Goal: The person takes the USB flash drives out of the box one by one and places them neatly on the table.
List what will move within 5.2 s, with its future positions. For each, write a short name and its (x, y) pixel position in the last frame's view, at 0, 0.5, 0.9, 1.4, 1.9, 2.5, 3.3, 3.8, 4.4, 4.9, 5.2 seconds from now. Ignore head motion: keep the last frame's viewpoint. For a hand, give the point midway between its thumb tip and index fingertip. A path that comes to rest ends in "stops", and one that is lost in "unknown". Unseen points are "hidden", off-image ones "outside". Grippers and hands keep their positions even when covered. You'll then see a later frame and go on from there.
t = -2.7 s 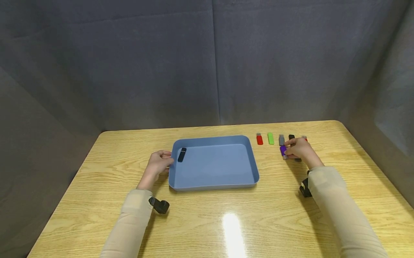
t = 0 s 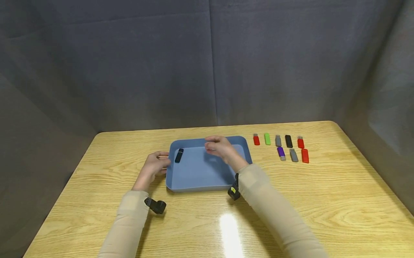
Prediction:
black USB flash drive: (179, 156) (179, 156) (179, 156) (179, 156) (179, 156) (176, 158) (174, 161) (173, 162) (173, 164) stops

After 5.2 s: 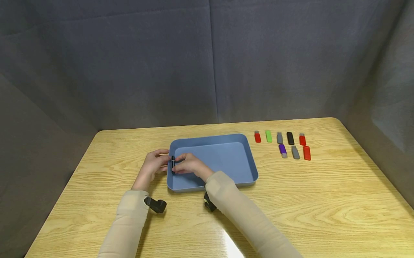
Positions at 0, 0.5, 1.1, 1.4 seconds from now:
black USB flash drive: (173, 164) (182, 161) (192, 153) (204, 146)
right hand: (177, 163) (186, 158) (194, 147) (204, 142)

